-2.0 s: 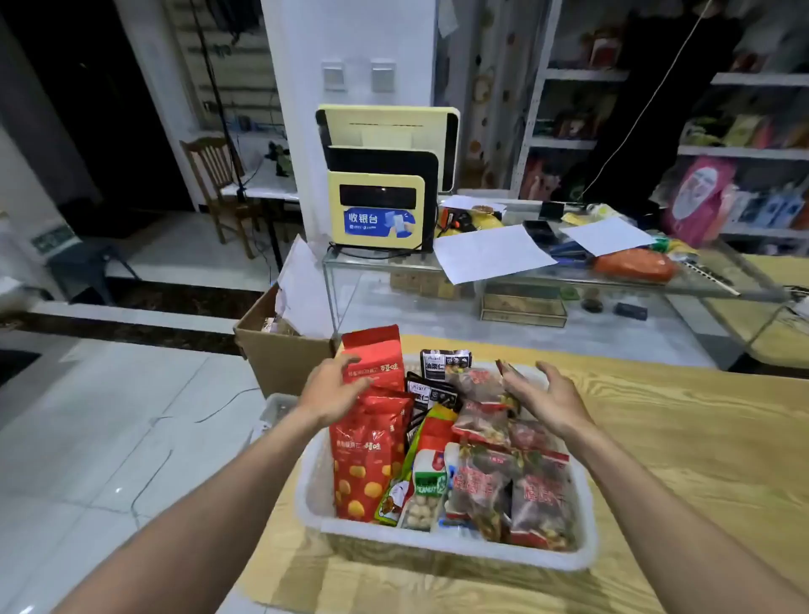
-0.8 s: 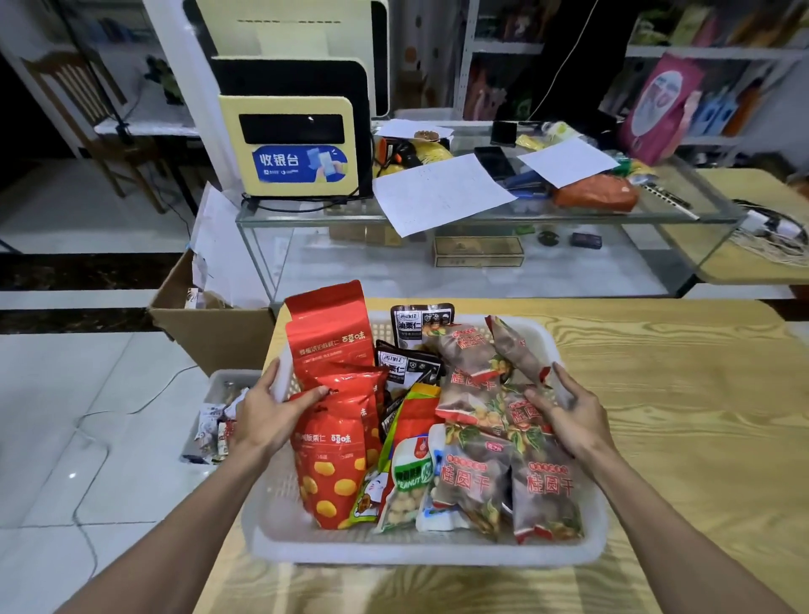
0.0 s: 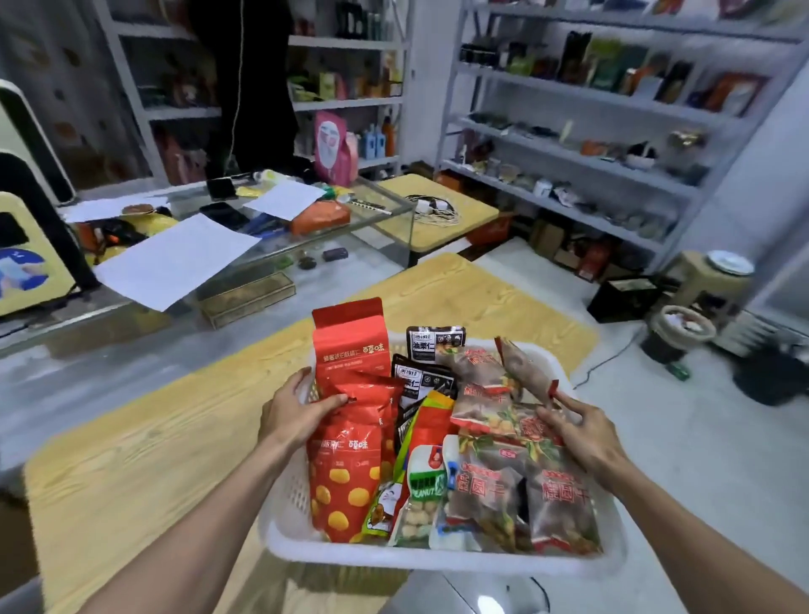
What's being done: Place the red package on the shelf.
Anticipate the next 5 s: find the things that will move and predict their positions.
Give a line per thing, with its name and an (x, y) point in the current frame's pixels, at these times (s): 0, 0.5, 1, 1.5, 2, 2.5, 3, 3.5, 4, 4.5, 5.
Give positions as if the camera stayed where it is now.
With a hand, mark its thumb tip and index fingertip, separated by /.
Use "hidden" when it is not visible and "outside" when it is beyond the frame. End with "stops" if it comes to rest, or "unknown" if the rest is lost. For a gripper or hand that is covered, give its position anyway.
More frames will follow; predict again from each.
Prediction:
white plastic snack basket: (440, 466) (617, 534) outside outside outside outside outside outside outside outside outside
left hand: (351, 391)/(310, 366) (542, 411)/(512, 374) outside/(801, 440) outside outside outside outside outside outside outside outside
right hand: (537, 407)/(550, 390) (775, 538)/(795, 529) outside outside outside outside outside outside outside outside outside

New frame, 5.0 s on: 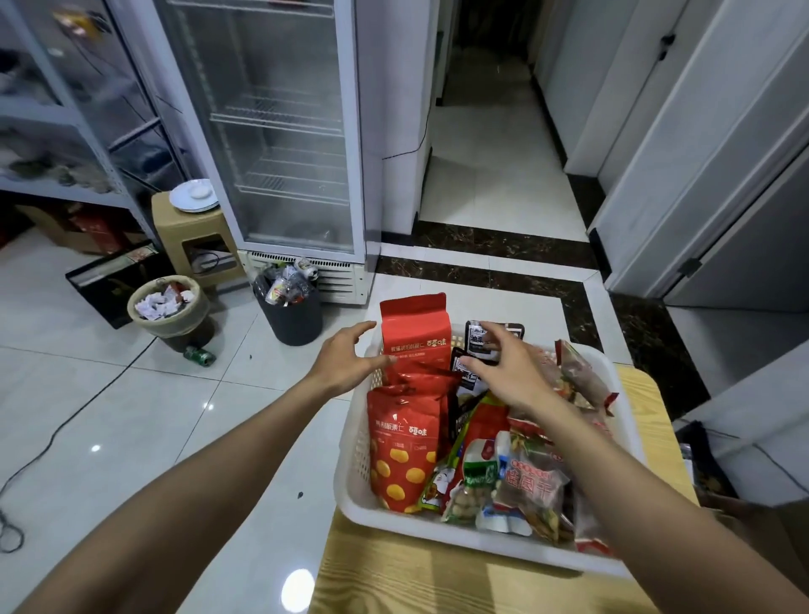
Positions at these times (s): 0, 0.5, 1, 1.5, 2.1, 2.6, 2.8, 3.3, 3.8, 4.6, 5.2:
red walnut bag: (416, 342) (414, 350) (416, 355) (433, 333) (523, 388) outside hidden hidden hidden hidden hidden
red walnut bag: hidden (411, 306) (419, 322) (416, 275) (420, 306) (602, 475) outside hidden hidden hidden hidden
left hand: (395, 355)/(373, 318) (382, 333)/(383, 315) (399, 343)/(403, 324) (399, 278)/(403, 272) (393, 236)/(405, 240) (632, 382)/(636, 363) outside unknown
right hand: (459, 357)/(480, 319) (426, 353)/(437, 331) (422, 353)/(423, 341) (452, 316)/(452, 299) (563, 297)/(555, 289) outside unknown

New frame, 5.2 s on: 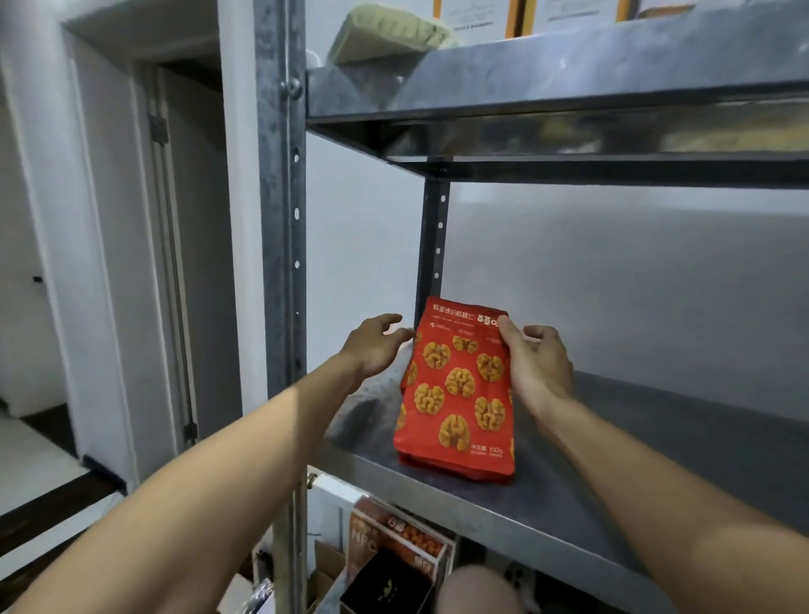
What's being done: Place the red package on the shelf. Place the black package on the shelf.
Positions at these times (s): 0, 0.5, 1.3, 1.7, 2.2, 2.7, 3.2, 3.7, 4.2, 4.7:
left hand: (412, 326)/(401, 315) (418, 370)/(388, 326) outside unknown
right hand: (504, 312)/(523, 322) (473, 424)/(503, 334) unknown

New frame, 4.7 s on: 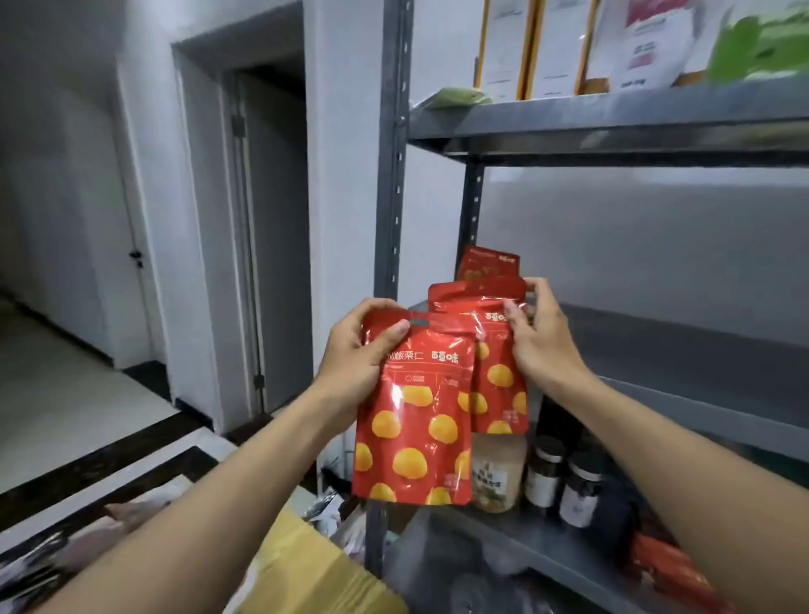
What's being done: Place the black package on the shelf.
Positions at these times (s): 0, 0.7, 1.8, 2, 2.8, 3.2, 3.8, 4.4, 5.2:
red pouch with yellow chestnuts: (415, 408) (575, 321) stops
red pouch with yellow chestnuts: (487, 354) (628, 300) (613, 313) stops
black chestnut pouch: (65, 542) (65, 542) (65, 542) (65, 542) (65, 542) (65, 542) (65, 542) (52, 549) (56, 503)
left hand: (406, 321)/(404, 310) (578, 267)/(573, 263) (586, 285)/(581, 259) (593, 279)/(588, 244) (369, 309)/(345, 251) (119, 385)/(87, 327) outside outside outside
right hand: (507, 292)/(507, 285) (657, 265)/(656, 261) (601, 278)/(611, 259) (598, 281)/(607, 247) (380, 316)/(399, 257) (136, 401)/(166, 330) (28, 549)/(27, 526) (67, 565)/(77, 545) (69, 439)/(63, 445)

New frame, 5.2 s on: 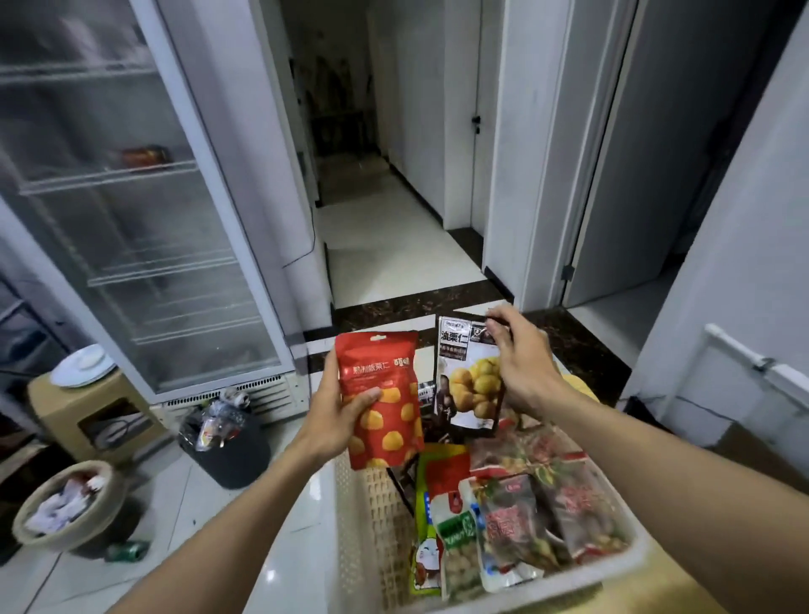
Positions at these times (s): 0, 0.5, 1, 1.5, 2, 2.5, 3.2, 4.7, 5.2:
red pouch with yellow chestnuts: (380, 399) (635, 460) hidden hidden hidden hidden hidden hidden hidden
black chestnut pouch: (469, 375) (794, 399) hidden hidden hidden hidden hidden hidden hidden
black chestnut pouch: hidden hidden hidden hidden hidden hidden hidden (392, 473) (377, 446)
left hand: (382, 386)/(355, 342) (620, 421)/(571, 318) unknown
right hand: (490, 318)/(481, 321) outside unknown

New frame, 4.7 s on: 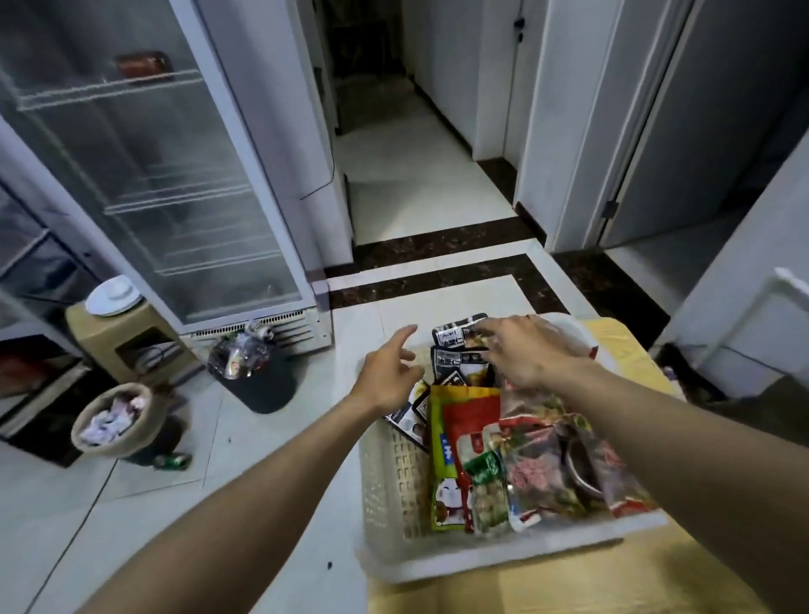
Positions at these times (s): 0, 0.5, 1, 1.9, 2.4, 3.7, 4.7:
black chestnut pouch: (412, 415) (398, 389) (422, 360) outside hidden hidden hidden
black chestnut pouch: (460, 367) (450, 368) (474, 315) hidden hidden hidden hidden
left hand: (420, 367)/(417, 325) (422, 415)/(429, 413) (396, 327)/(405, 331) outside unknown
right hand: (484, 350)/(473, 324) (461, 364)/(463, 350) (481, 301)/(477, 291) unknown

